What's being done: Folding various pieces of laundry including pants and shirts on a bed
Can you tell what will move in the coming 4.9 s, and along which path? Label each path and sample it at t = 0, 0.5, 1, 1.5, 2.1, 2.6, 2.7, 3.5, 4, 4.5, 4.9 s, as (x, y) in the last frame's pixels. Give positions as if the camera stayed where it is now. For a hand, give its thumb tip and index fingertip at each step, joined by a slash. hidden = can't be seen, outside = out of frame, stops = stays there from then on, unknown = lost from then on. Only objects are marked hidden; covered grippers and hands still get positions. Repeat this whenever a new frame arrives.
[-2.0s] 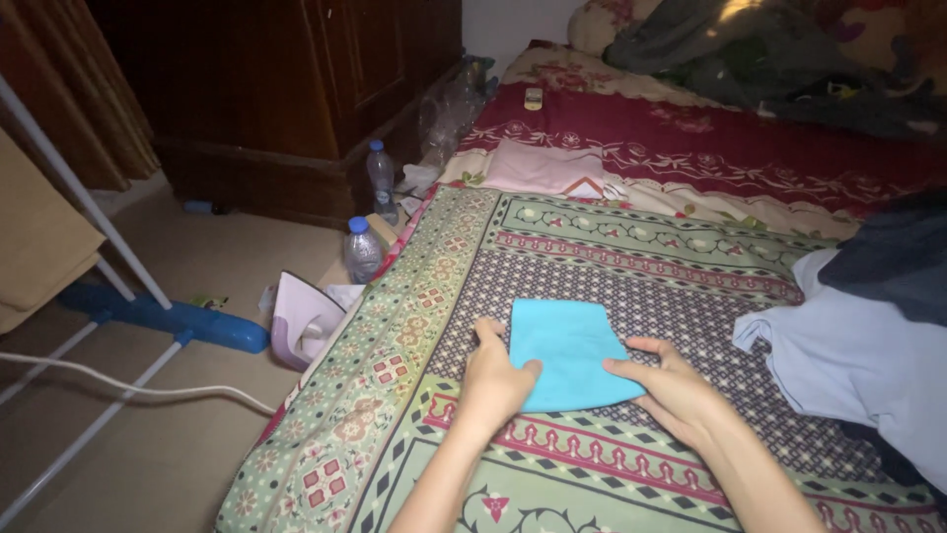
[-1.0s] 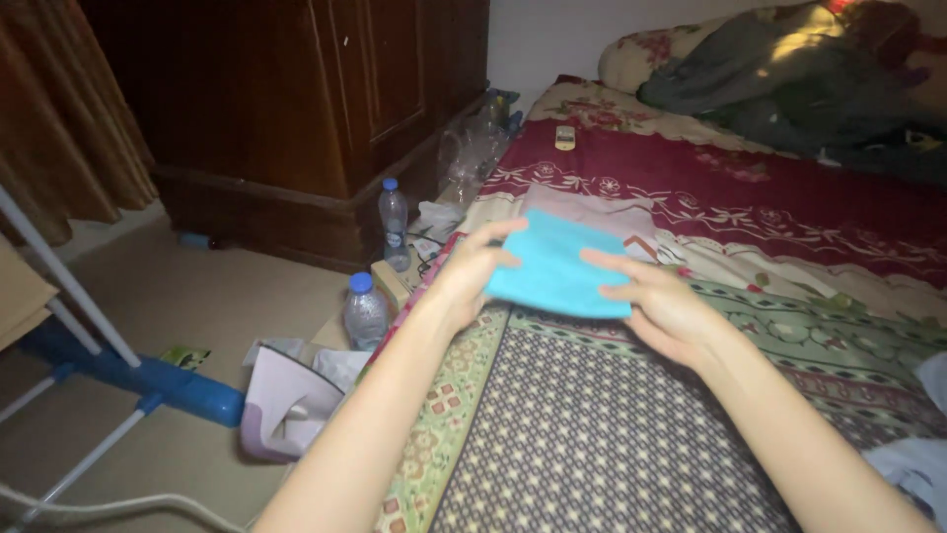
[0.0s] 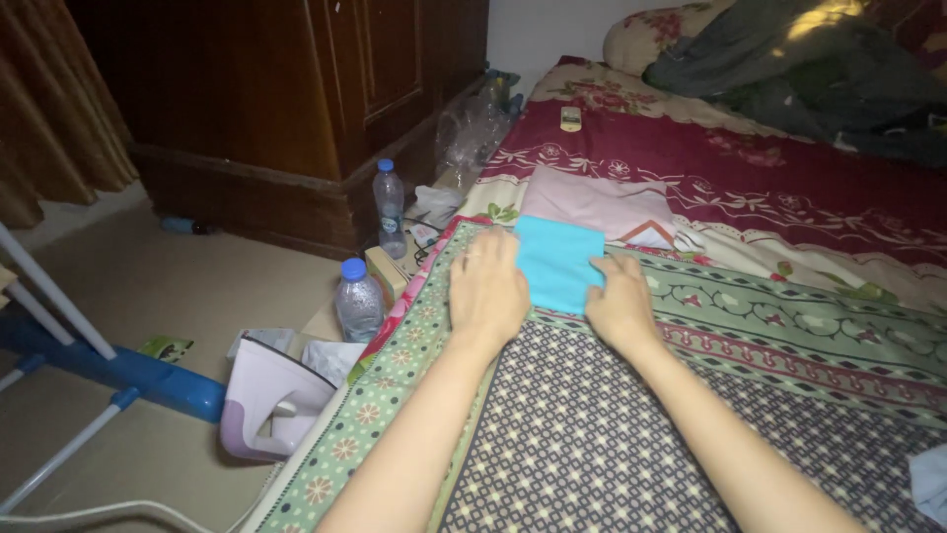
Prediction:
left hand: (506, 274)/(504, 250) (605, 325)/(582, 284) outside outside unknown
right hand: (592, 295)/(588, 267) (622, 356)/(632, 334) outside unknown

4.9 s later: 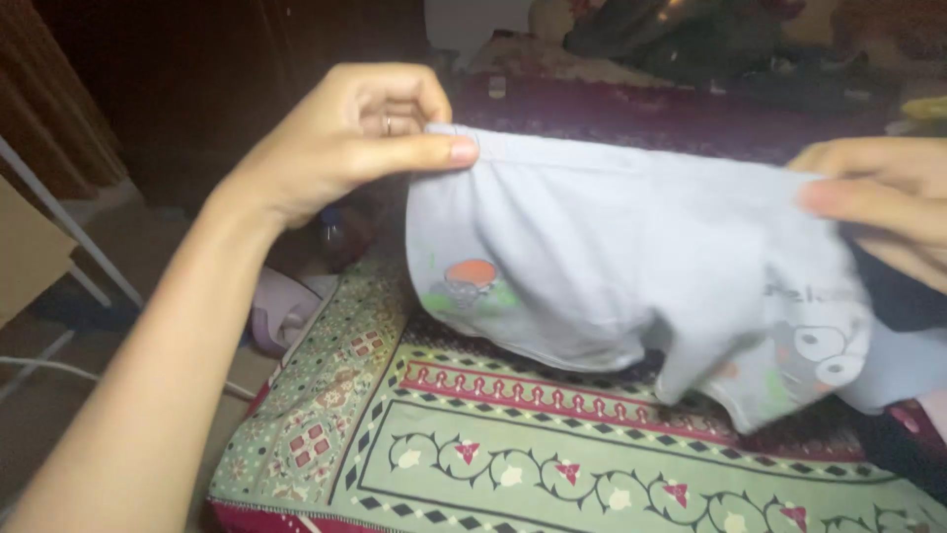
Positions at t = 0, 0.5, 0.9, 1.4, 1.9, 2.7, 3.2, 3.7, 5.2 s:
pale blue shorts with caterpillar print: (639, 266) (639, 241) (621, 246) (608, 326) (541, 348) (551, 364) (556, 372) (554, 357) (543, 298)
left hand: (474, 167)/(441, 151) (567, 139)/(555, 119) (520, 206)/(527, 200) (493, 299)/(489, 271) (481, 318)/(466, 292) (477, 448)/(480, 432) (467, 287)/(436, 281) (480, 285)/(463, 260) (465, 317)/(479, 327)
right hand: (826, 197)/(825, 224) (795, 206)/(801, 181) (672, 305)/(664, 296) (557, 411)/(546, 382) (547, 396)/(555, 365) (685, 479)/(662, 472) (569, 289)/(587, 283) (566, 269)/(582, 258) (643, 328)/(620, 316)

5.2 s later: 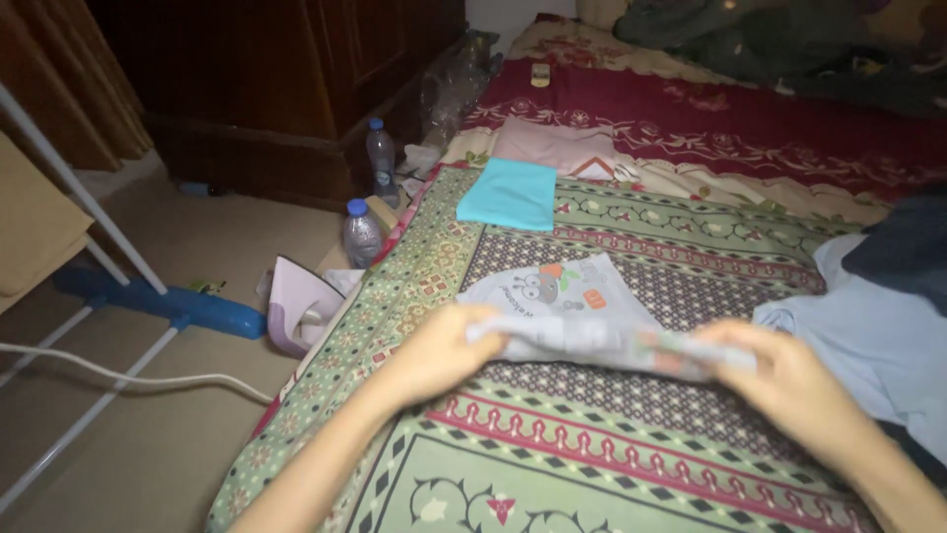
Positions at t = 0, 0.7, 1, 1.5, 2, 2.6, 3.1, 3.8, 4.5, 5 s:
pale blue shorts with caterpillar print: (584, 318) (561, 308) (565, 312) (568, 314) (552, 314) (552, 314) (552, 314) (571, 313) (609, 347) (590, 339)
left hand: (497, 337)/(511, 349) (493, 312)/(473, 301) (493, 317)/(481, 269) (510, 323)/(494, 284) (528, 337)/(489, 304) (511, 305)/(486, 273) (524, 310)/(498, 276) (503, 356)/(517, 345) (553, 336)/(557, 338) (548, 355)/(540, 344)
right hand: (702, 366)/(673, 348) (618, 291)/(621, 277) (619, 296)/(625, 283) (637, 283)/(656, 263) (574, 328)/(580, 299) (575, 295)/(577, 273) (568, 300)/(573, 273) (530, 372)/(527, 324) (631, 371)/(616, 353) (628, 378)/(630, 366)

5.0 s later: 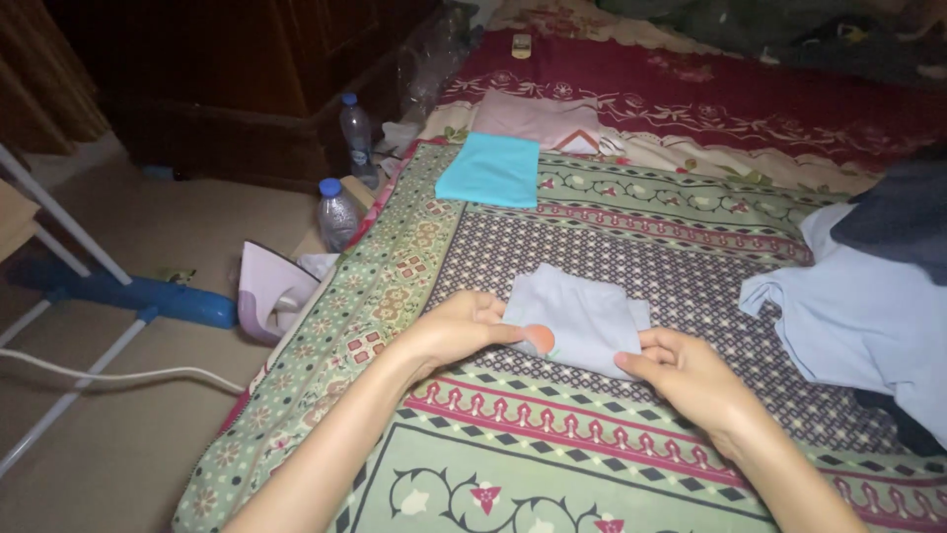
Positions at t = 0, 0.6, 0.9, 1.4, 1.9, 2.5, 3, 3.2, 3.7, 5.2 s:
pale blue shorts with caterpillar print: (577, 318) (585, 305) (605, 166) (577, 307) (579, 301) (581, 298) (581, 298) (581, 298) (581, 298) (500, 126)
left hand: (534, 337)/(525, 325) (530, 250)/(497, 225) (531, 174)/(500, 161) (525, 312)/(503, 297) (539, 278)/(512, 269) (565, 296)/(565, 269) (570, 288)/(557, 237) (561, 284)/(547, 240) (548, 295)/(531, 252) (460, 125)/(450, 127)
right hand: (616, 357)/(618, 345) (672, 281)/(681, 251) (680, 194)/(689, 170) (624, 318)/(641, 305) (608, 286)/(638, 264) (569, 273)/(558, 260) (585, 290)/(602, 252) (583, 294)/(592, 259) (593, 307)/(605, 272) (527, 138)/(534, 119)

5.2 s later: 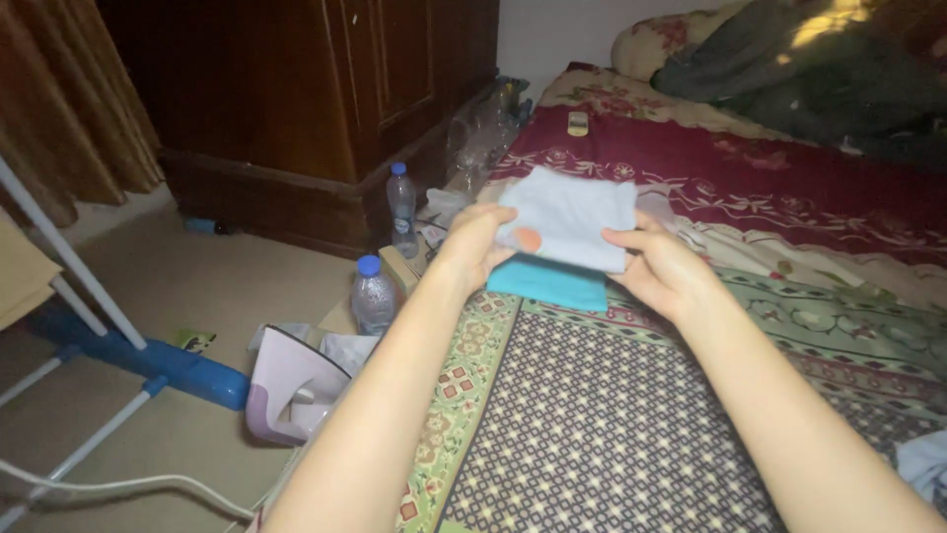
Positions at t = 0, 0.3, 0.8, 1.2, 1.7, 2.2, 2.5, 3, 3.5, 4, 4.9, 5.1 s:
pale blue shorts with caterpillar print: (567, 219) (550, 257) stops
left hand: (518, 212)/(504, 210) (505, 255)/(482, 240) (497, 260)/(485, 248) (583, 302)/(562, 248) (864, 326)/(815, 224) outside outside outside unknown
right hand: (597, 234)/(603, 211) (586, 270)/(615, 239) (589, 276)/(620, 249) (605, 320)/(628, 296) (893, 394)/(901, 345) outside unknown

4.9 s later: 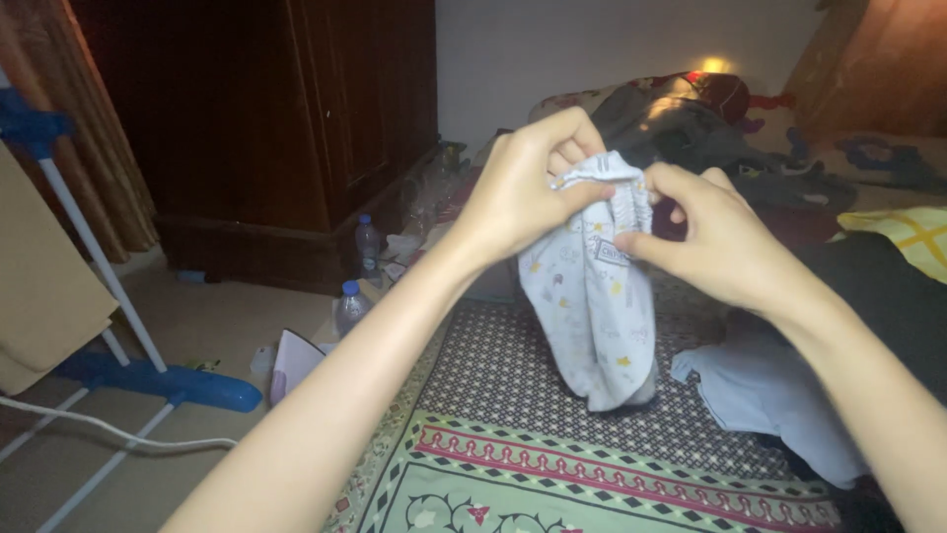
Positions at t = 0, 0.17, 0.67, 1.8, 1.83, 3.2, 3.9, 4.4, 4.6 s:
white patterned pants with navy cuffs: (595, 284) (600, 304) (605, 255) (601, 297) (583, 306) (545, 364) (558, 379) (546, 365) (544, 368)
left hand: (615, 197)/(601, 173) (599, 208)/(597, 179) (589, 119)/(582, 94) (520, 246)/(511, 253) (503, 269)/(492, 279) (426, 323)/(424, 315) (536, 360)/(553, 342) (482, 325)/(483, 313) (434, 333)/(432, 317)
right hand: (625, 243)/(629, 213) (650, 224)/(644, 216) (745, 192)/(718, 193) (587, 179)/(573, 160) (555, 203)/(541, 183) (648, 321)/(659, 322) (645, 334)/(663, 336) (623, 335)/(646, 347) (640, 338)/(653, 342)

